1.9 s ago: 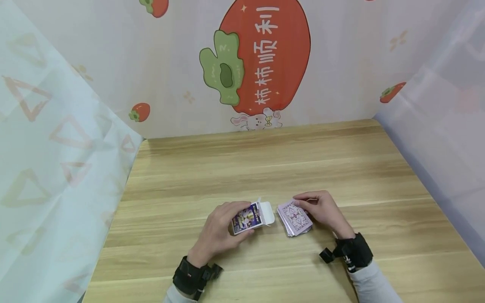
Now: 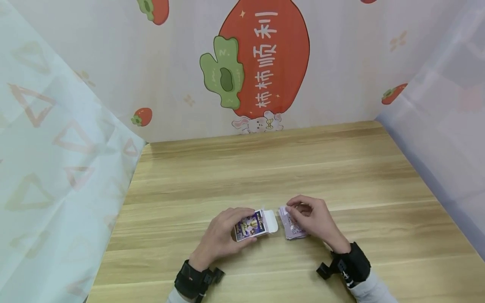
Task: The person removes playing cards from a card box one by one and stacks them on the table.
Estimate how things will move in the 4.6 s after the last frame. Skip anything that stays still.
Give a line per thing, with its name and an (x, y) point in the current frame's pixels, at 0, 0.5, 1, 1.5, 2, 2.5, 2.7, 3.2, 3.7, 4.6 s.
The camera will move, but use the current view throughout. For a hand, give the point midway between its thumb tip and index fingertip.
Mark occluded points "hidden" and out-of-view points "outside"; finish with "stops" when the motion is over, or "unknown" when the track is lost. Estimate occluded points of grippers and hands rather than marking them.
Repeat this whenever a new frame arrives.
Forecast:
pink-backed playing card: hidden hidden (269, 227) (272, 225) (276, 216) (287, 210) (289, 210) (296, 213) (295, 218) (294, 221)
right hand: (284, 210) (268, 227) (266, 233) (271, 227) (283, 219) (295, 207) (297, 205) (299, 202) (295, 205) (293, 205)

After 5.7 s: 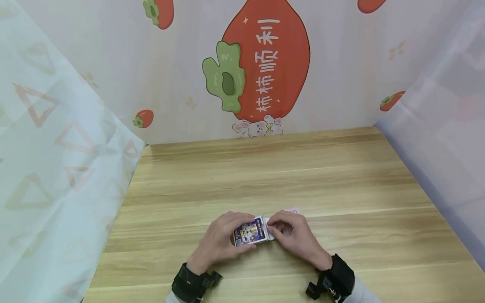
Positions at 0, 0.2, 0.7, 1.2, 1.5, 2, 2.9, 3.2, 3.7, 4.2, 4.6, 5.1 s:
purple playing card box: (249, 232) (251, 233) (250, 233) (248, 231) (246, 229) (246, 224) (246, 223) (246, 224) (246, 224) (247, 227) (248, 230) (251, 234)
pink-backed playing card: hidden hidden (268, 228) (269, 225) (272, 220) (287, 210) (295, 221) (294, 223) (294, 225) (294, 225) hidden hidden
left hand: (252, 235) (253, 236) (252, 237) (249, 233) (248, 232) (246, 227) (246, 226) (246, 226) (246, 226) (248, 230) (249, 232) (253, 238)
right hand: (264, 230) (263, 233) (265, 232) (271, 227) (280, 222) (293, 206) (295, 207) (294, 208) (295, 210) (287, 212) (267, 228) (265, 236)

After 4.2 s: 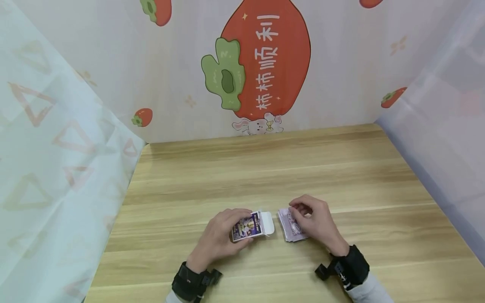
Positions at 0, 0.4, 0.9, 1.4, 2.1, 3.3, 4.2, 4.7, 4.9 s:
pink-backed playing card: hidden hidden hidden (269, 223) (277, 215) (298, 218) (296, 222) stops
right hand: (287, 210) (268, 227) (265, 235) (273, 224) (286, 215) (297, 205) (296, 209) stops

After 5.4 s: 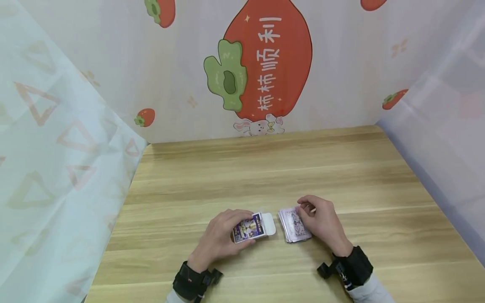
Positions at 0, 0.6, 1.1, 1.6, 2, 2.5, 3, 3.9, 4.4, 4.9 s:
pink-backed playing card: hidden hidden hidden (270, 229) (271, 224) (274, 219) (285, 218) (295, 221) stops
left hand: (250, 231) (253, 236) (255, 239) (254, 238) (251, 234) (250, 231) stops
right hand: (295, 208) (269, 229) (266, 235) (267, 232) (273, 225) (282, 221) (292, 213) (296, 207) stops

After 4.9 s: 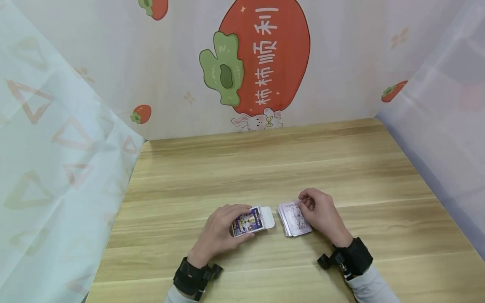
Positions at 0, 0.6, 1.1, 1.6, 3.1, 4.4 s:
purple playing card box: (249, 221) (249, 226) (252, 230) (253, 230) (249, 225) (249, 225)
pink-backed playing card: hidden hidden hidden (270, 225) (293, 216) (296, 218)
left hand: (249, 225) (252, 230) (254, 236) (253, 235) (251, 230) (251, 228)
right hand: (297, 204) (273, 221) (266, 233) (267, 232) (297, 204) (295, 204)

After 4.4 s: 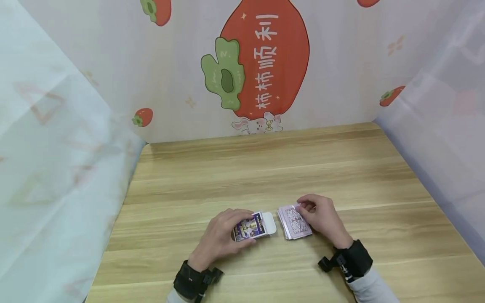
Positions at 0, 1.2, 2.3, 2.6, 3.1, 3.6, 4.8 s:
pink-backed playing card: (296, 221) (293, 209) hidden hidden hidden hidden hidden
pink-backed playing card: hidden hidden (272, 220) (277, 216) (291, 211) (295, 213) (296, 219)
right hand: (295, 207) (264, 231) (278, 221) (286, 215) (295, 203) (298, 202) (295, 207)

